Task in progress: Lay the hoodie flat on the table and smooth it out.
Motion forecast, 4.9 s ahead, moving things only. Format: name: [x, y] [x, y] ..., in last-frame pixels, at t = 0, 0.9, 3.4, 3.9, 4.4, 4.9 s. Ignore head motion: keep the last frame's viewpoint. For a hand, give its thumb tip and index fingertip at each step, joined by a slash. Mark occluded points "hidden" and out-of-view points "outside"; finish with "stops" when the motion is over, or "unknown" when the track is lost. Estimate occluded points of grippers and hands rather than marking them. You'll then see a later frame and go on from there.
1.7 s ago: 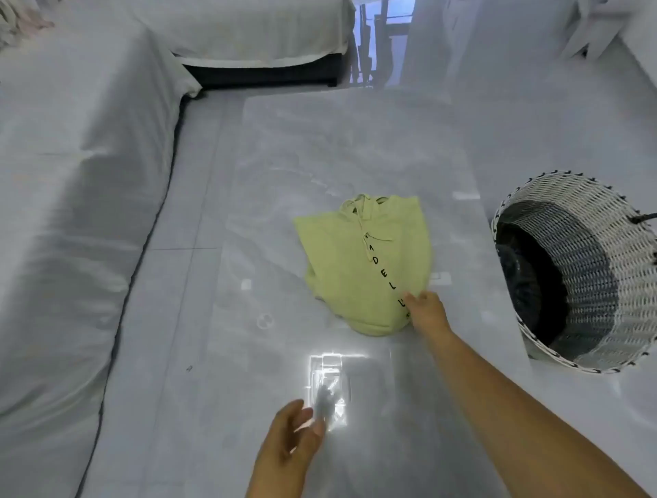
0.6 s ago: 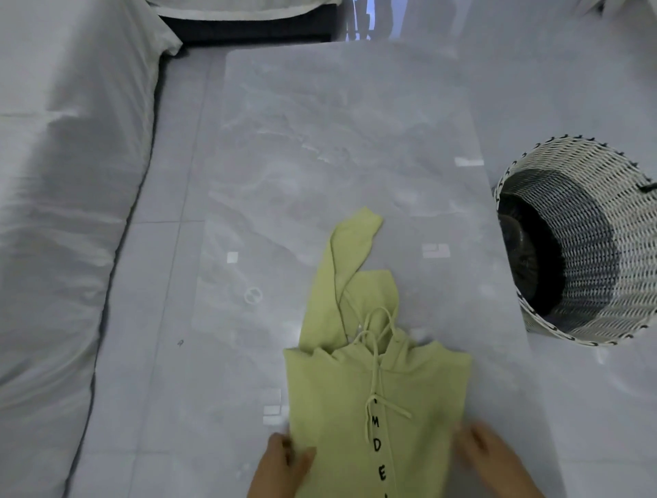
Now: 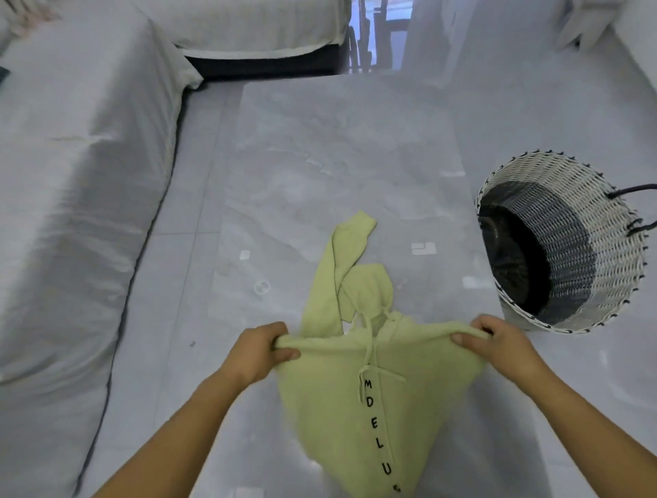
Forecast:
light green hoodie: [372, 385] hidden hidden [355, 308] [358, 321] [360, 334]

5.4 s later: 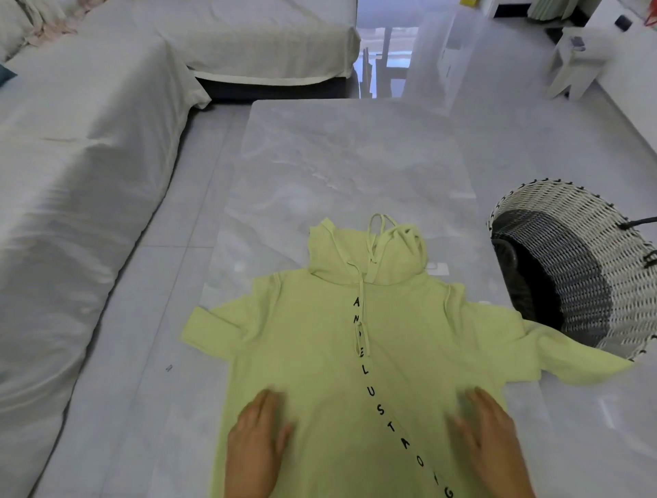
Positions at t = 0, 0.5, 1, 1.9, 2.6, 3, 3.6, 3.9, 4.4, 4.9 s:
light green hoodie: [366, 380] [364, 386] [365, 383] [367, 365] [367, 368] [369, 354] [366, 345] [366, 355] [371, 371] [373, 391]

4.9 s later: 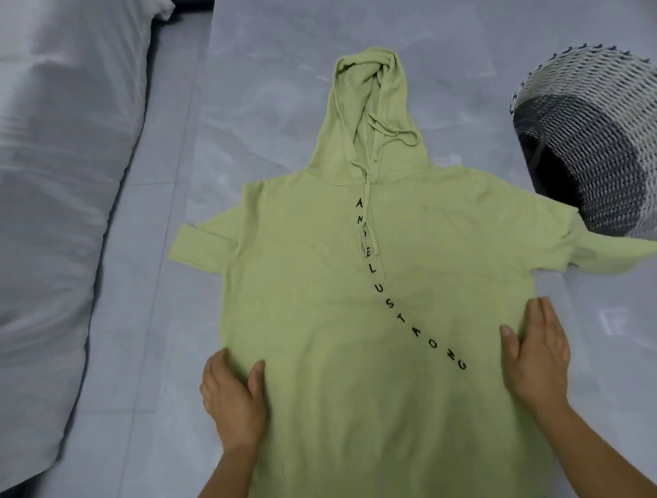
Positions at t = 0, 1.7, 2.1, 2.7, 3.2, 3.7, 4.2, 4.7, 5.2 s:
light green hoodie: [380, 293] [381, 331] [378, 318] [361, 305] [338, 300] [317, 288] [369, 306] [369, 316] [372, 314]
left hand: [258, 364]/[225, 354] [218, 269]/[209, 261] [195, 311]/[178, 316] [156, 298]/[152, 305] [165, 328]/[171, 336] [130, 381]/[111, 385] [229, 290]/[208, 279] [256, 238]/[242, 250] [250, 245]/[233, 245]
right hand: [506, 324]/[531, 301] [527, 254]/[532, 249] unknown

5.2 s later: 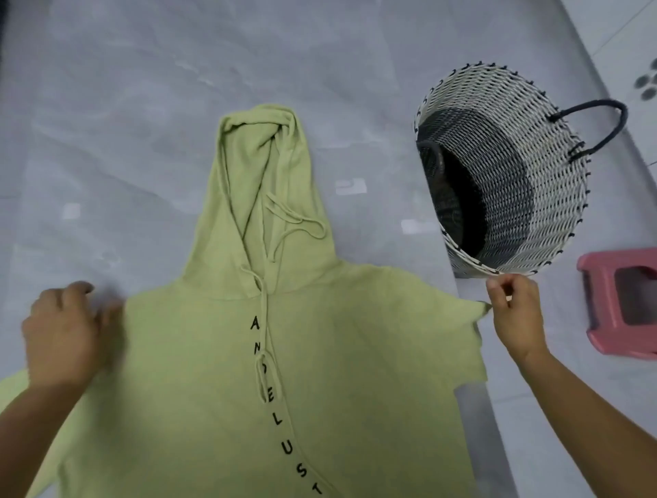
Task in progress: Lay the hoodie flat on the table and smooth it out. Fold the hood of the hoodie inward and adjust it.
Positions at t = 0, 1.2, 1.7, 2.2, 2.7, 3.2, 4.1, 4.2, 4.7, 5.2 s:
light green hoodie: [272, 370] [271, 357] [267, 321] [263, 289] [269, 290] [262, 284] [264, 283] [268, 289] [263, 279] [255, 277]
left hand: [108, 301]/[85, 301] [257, 301]/[246, 272] [255, 242]/[240, 215] [253, 242]/[239, 215] [255, 243]/[238, 218] [252, 240]/[233, 217] [241, 228]/[221, 207] [226, 181]/[208, 166] [190, 121]/[181, 115] [157, 106]/[165, 85]
right hand: [486, 281]/[488, 297] [386, 316]/[394, 288] [282, 158]/[288, 153] [261, 81]/[257, 73] [264, 132]/[269, 121] [242, 115]/[233, 80] [230, 156]/[248, 130] [232, 153]/[248, 128] [260, 143]/[270, 135] [238, 151]/[238, 143]

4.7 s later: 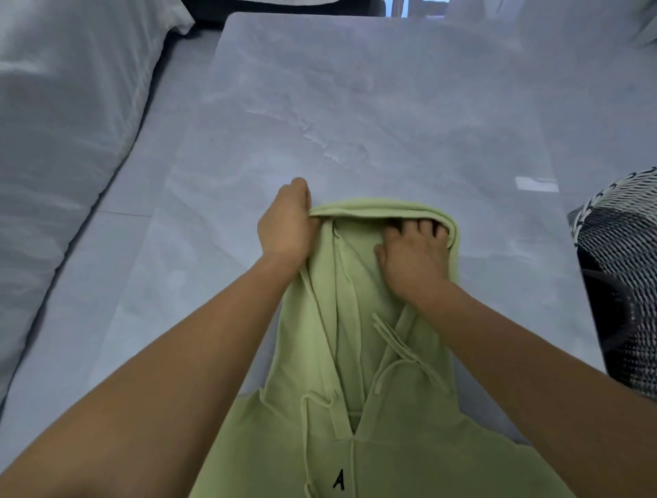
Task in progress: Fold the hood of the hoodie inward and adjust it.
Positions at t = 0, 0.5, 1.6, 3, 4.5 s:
light green hoodie: [354, 411] [349, 416] [351, 417] [344, 424] [349, 445]
left hand: [312, 210]/[306, 206] [287, 201]/[300, 178] [287, 289]/[276, 277] [424, 289]/[410, 282] [272, 288]/[245, 269]
right hand: [380, 240]/[390, 228] [354, 247]/[353, 232] [433, 256]/[435, 248] [429, 245]/[430, 256] [436, 242]/[430, 239]

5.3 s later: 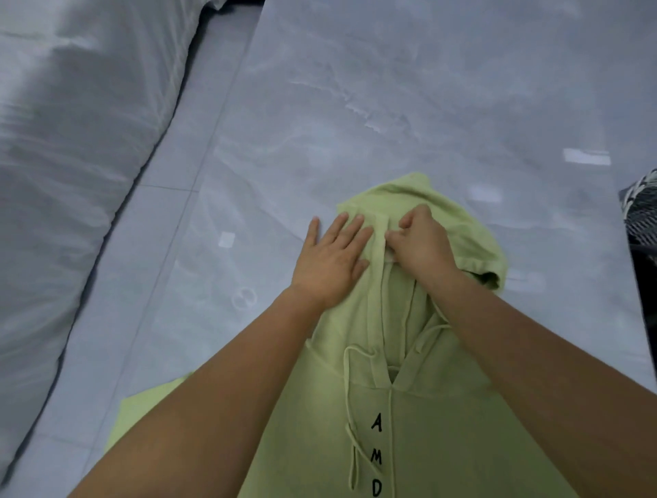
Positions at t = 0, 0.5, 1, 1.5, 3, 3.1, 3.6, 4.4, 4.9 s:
light green hoodie: [385, 395] [389, 399] [405, 403] [398, 400] [391, 370] [391, 370] [393, 371] [390, 370] [389, 401]
left hand: [366, 255]/[367, 219] [370, 247]/[377, 212] [480, 249]/[477, 248] [460, 232]/[460, 233] [429, 281]/[425, 247] [429, 283]/[427, 250] [430, 283]/[427, 252] [427, 280]/[426, 249] [409, 253]/[408, 234]
right hand: [391, 227]/[394, 226] [448, 226]/[458, 205] [480, 225]/[488, 220] [485, 230]/[461, 219] [421, 154]/[423, 165] [423, 154]/[425, 165] [413, 145]/[425, 165] [445, 162]/[438, 161] [419, 243]/[424, 207]

